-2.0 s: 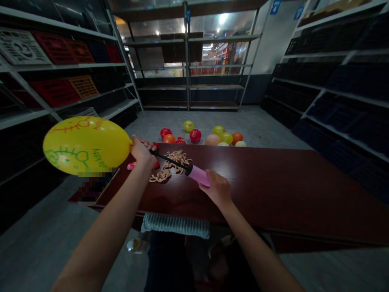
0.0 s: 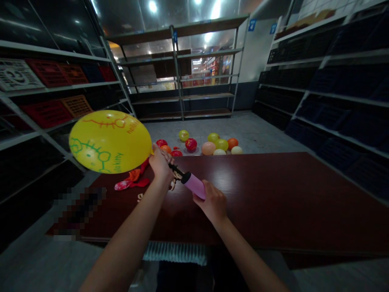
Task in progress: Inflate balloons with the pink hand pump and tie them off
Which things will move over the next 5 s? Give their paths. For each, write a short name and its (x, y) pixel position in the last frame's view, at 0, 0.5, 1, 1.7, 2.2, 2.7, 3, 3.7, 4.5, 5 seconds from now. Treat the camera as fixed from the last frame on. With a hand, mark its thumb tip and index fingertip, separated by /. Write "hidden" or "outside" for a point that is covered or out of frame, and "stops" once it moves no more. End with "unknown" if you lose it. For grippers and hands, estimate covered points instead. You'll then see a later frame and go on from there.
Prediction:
yellow Hello Kitty balloon: (110, 142) (80, 154) (48, 168) (136, 141) (122, 161) (64, 161) (81, 139) (70, 141) (59, 143) (141, 143)
pink hand pump: (194, 184) (189, 186) (182, 192) (196, 182) (186, 188) (183, 192) (190, 187) (186, 186) (184, 189) (194, 181)
right hand: (197, 192)/(200, 182) (195, 194)/(197, 184) (190, 199)/(191, 188) (198, 190)/(201, 180) (194, 194)/(195, 185) (190, 198)/(192, 188) (195, 193)/(199, 184) (193, 195)/(196, 185) (190, 197)/(192, 186) (196, 189)/(201, 180)

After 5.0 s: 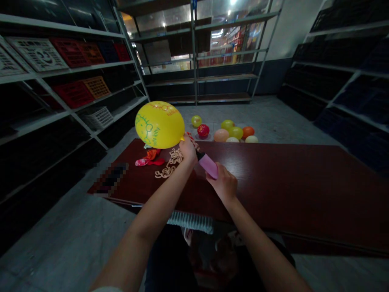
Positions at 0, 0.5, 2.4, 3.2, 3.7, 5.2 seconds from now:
yellow Hello Kitty balloon: (160, 124) (137, 129) hidden (149, 112) (141, 132) (122, 148)
pink hand pump: (207, 164) (199, 168) (194, 172) (204, 164) (197, 168) (193, 172)
left hand: (184, 131)/(189, 140) (169, 135)/(174, 144) unknown
right hand: (209, 172)/(214, 164) (202, 177)/(206, 166) (200, 180)/(202, 171) (206, 172)/(211, 164) (201, 176)/(204, 167) (199, 180)/(202, 169)

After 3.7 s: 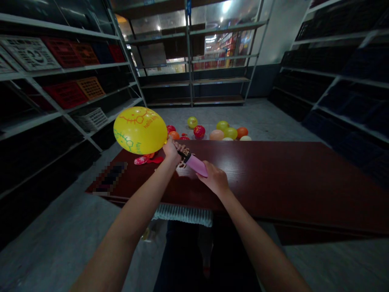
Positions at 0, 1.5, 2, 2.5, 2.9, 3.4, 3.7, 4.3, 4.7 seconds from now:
yellow Hello Kitty balloon: (140, 130) (122, 145) (71, 134) (117, 128) (119, 139) (92, 140) (97, 134) (126, 143) (106, 145)
pink hand pump: (196, 164) (191, 168) (195, 174) (188, 166) (191, 168) (202, 174) (201, 170) (194, 164) (205, 170)
left hand: (171, 134)/(172, 144) (160, 144)/(160, 152) (126, 135)/(129, 144) (158, 134)/(160, 145) (157, 136)/(158, 146) (136, 133)/(136, 142) (145, 130)/(149, 142) (161, 138)/(163, 147) (144, 135)/(143, 143)
right hand: (199, 172)/(202, 163) (198, 176)/(200, 165) (203, 183)/(204, 169) (191, 177)/(196, 170) (195, 180)/(199, 164) (212, 185)/(211, 169) (207, 180)/(207, 168) (202, 175)/(204, 161) (216, 178)/(215, 165)

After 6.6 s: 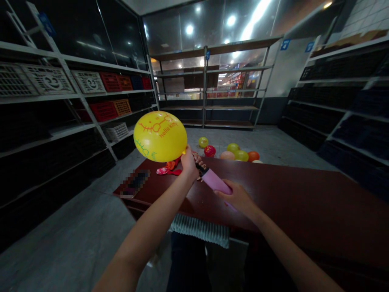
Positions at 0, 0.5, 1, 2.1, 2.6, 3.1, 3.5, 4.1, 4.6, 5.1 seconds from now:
yellow Hello Kitty balloon: (160, 136) (150, 139) (139, 142) (142, 149) (168, 148) (159, 145) (126, 148) (173, 135) (154, 142) (127, 150)
pink hand pump: (213, 180) (218, 178) (224, 183) (220, 183) (226, 182) (223, 182) (217, 185) (225, 181) (218, 183) (219, 186)
right hand: (215, 191)/(216, 186) (225, 188)/(227, 176) (230, 190)/(230, 179) (229, 191)/(228, 184) (229, 191)/(231, 182) (227, 190)/(230, 182) (224, 191)/(226, 184) (227, 190)/(231, 183) (224, 191)/(227, 185) (224, 193)/(226, 186)

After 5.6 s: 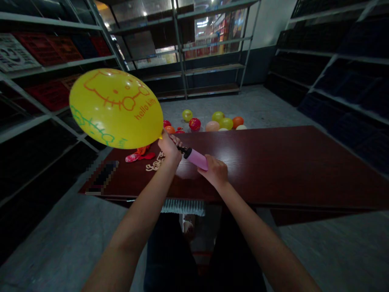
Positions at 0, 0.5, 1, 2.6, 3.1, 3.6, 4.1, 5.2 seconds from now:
yellow Hello Kitty balloon: (116, 109) (117, 127) (57, 136) (78, 144) (130, 120) (107, 136) (80, 155) (131, 152)
left hand: (162, 125)/(169, 138) (159, 129)/(163, 143) (119, 132)/(124, 143) (129, 129)/(136, 140) (173, 132)/(174, 143) unknown
right hand: (201, 166)/(205, 159) (198, 167)/(198, 161) (197, 171)/(193, 166) (200, 167)/(203, 160) (204, 164)/(207, 159) (199, 168)/(202, 162) (199, 168)/(201, 162) (191, 169)/(183, 160)

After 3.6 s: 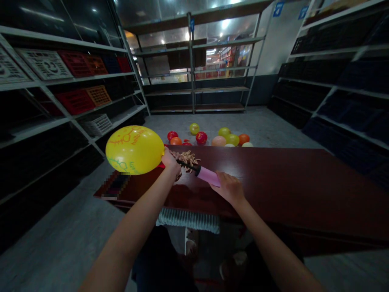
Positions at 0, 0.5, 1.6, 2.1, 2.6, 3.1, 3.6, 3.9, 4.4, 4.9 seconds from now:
yellow Hello Kitty balloon: (135, 144) (109, 159) (153, 160) (183, 146) (209, 134) (208, 131) (204, 132) (217, 127) (216, 130) (218, 130)
pink hand pump: (207, 175) (208, 176) (212, 180) (214, 189) (210, 179) stops
small beige balloon tie: hidden hidden hidden hidden hidden hidden hidden hidden (183, 153) (187, 142)
right hand: (213, 181)/(216, 175) (214, 182)/(216, 176) (207, 182)/(199, 171) (205, 193)/(198, 183) (202, 170)/(190, 158) (209, 158)/(205, 154) (209, 156)/(207, 158) (214, 149)/(213, 152) (216, 147)/(216, 148) (218, 146)/(218, 148)

